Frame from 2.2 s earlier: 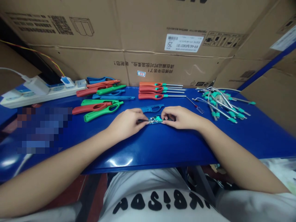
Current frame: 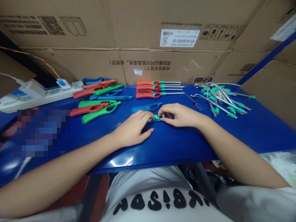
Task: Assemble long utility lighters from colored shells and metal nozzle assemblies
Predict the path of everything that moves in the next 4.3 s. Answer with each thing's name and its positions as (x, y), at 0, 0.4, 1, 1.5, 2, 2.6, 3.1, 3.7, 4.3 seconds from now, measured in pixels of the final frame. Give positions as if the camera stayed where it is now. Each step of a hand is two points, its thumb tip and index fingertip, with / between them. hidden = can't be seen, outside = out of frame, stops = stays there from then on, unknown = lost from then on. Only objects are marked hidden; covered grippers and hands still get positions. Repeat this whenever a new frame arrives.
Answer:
blue lighter shell cover half: (146, 108) (146, 108) (147, 109) (145, 105) (151, 109) (149, 118) (150, 118) (149, 118) (148, 113)
left hand: (153, 130)/(155, 120) (143, 115)/(146, 111) (134, 113)/(136, 112) (136, 110)/(136, 108) (147, 110)/(144, 106) (145, 123)/(147, 118) (146, 123)/(148, 117) (142, 123)/(145, 118) (144, 118)/(145, 114)
right hand: (165, 119)/(160, 119) (169, 110)/(165, 110) (167, 112)/(165, 114) (165, 110)/(158, 103) (157, 116)/(156, 106) (156, 123)/(151, 114) (157, 122)/(152, 114) (157, 121)/(151, 115) (159, 115)/(157, 114)

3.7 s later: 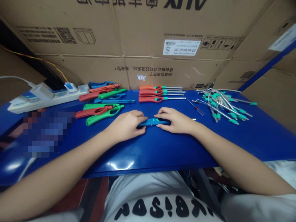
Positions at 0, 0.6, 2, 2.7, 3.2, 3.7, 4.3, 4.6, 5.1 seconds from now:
blue lighter shell cover half: (152, 122) (151, 117) (152, 117) (153, 118) (154, 116) (155, 117) (150, 113) (148, 120) (152, 119)
blue lighter body with metal nozzle: (154, 124) (153, 118) (154, 117) (155, 119) (155, 117) (156, 117) (153, 113) (152, 119) (155, 119)
left hand: (144, 127)/(147, 122) (147, 121)/(148, 117) (154, 122)/(154, 117) (150, 124)/(152, 115) (150, 122)/(151, 116) (150, 122)/(150, 117) (149, 117)/(149, 118) (152, 116)/(152, 127) (150, 123)/(151, 119)
right hand: (159, 125)/(153, 119) (161, 119)/(159, 118) (165, 115)/(163, 114) (161, 119)/(163, 120) (161, 117)/(160, 114) (161, 118)/(161, 112) (170, 109)/(168, 108) (164, 114)/(161, 114) (162, 119)/(161, 117)

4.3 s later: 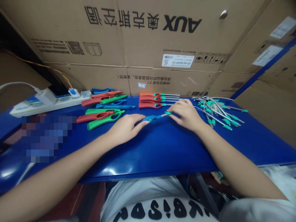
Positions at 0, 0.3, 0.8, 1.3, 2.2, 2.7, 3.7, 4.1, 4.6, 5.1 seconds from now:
blue lighter shell cover half: (151, 118) (149, 124) (152, 123) (151, 125) (154, 126) (152, 127) (140, 119) (138, 119) (144, 122) (155, 129)
blue lighter body with metal nozzle: (153, 118) (152, 124) (155, 124) (154, 125) (157, 126) (157, 127) (143, 120) (141, 119) (147, 122) (158, 130)
small red-handled screwdriver: (193, 115) (193, 115) (193, 115) (193, 115) (193, 115) (180, 117) (138, 125) (134, 124) (148, 115) (161, 108)
left hand: (149, 122)/(149, 123) (152, 121)/(151, 131) (150, 128)/(150, 124) (151, 125)/(149, 132) (152, 132)/(156, 122) (143, 131)/(148, 122) (136, 124)/(137, 118) (135, 124)/(137, 117) (139, 127)/(140, 120) (152, 130)/(151, 123)
right hand: (168, 115)/(167, 114) (163, 120)/(160, 120) (161, 124)/(160, 123) (161, 125)/(160, 124) (163, 126)/(166, 127) (180, 111)/(186, 111) (142, 119)/(145, 122) (139, 122)/(140, 121) (154, 107)/(153, 112) (164, 101)/(164, 106)

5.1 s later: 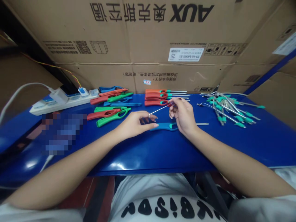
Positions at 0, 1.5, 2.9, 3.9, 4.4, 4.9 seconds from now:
small red-handled screwdriver: (169, 104) (178, 103) (172, 108) (166, 110) (162, 115) (161, 116)
left hand: (159, 127)/(158, 120) (159, 121)/(157, 121) (161, 127)/(158, 127) (154, 133)/(158, 123) (159, 137)/(161, 128) (160, 138)/(164, 129)
right hand: (172, 97)/(171, 102) (183, 91)/(182, 99) (169, 101)/(170, 95) (164, 111)/(163, 94) (162, 116)/(157, 102) (161, 116)/(155, 102)

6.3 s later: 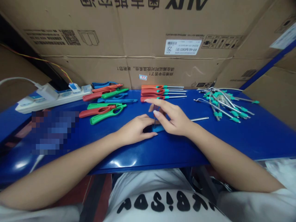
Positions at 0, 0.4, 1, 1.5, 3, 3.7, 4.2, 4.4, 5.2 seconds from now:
right hand: (154, 114)/(146, 103) (153, 114)/(148, 104) (157, 109)/(147, 103) (155, 112)/(148, 108) (158, 111)/(146, 103) (155, 114)/(151, 111) (156, 111)/(151, 109) (158, 110)/(147, 109) (155, 115)/(147, 114)

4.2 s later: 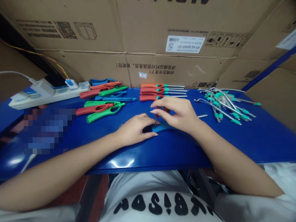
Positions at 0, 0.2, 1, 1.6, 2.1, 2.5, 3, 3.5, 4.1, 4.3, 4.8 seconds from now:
blue lighter shell cover half: (159, 128) (158, 129) (158, 128) (158, 128) (158, 128) (157, 128) (157, 128) (155, 128) (155, 119) stops
blue lighter body with metal nozzle: (162, 128) (162, 128) (160, 128) (161, 128) (160, 128) (159, 128) (159, 127) (157, 128) (160, 118) stops
small red-handled screwdriver: (157, 115) (154, 116) (153, 114) (155, 113) (153, 117) (155, 114) (157, 112) (157, 114) (209, 82) (208, 86) hidden
left hand: (157, 135)/(159, 127) (157, 135)/(158, 129) (157, 134)/(160, 127) (158, 134)/(159, 128) (157, 134)/(159, 127) (157, 133)/(160, 127) (156, 132)/(158, 127) (155, 131)/(155, 128) (146, 125)/(152, 118) (152, 125)/(152, 117) (151, 124)/(152, 116)
right hand: (155, 112)/(150, 109) (156, 110)/(144, 109) (153, 116)/(145, 114) (153, 116)/(148, 113) (153, 114)/(146, 113) (152, 110)/(150, 112) (152, 110)/(150, 110) (149, 116)/(148, 115) (204, 80)/(207, 83) (201, 87)/(204, 90) (199, 107)/(204, 112)

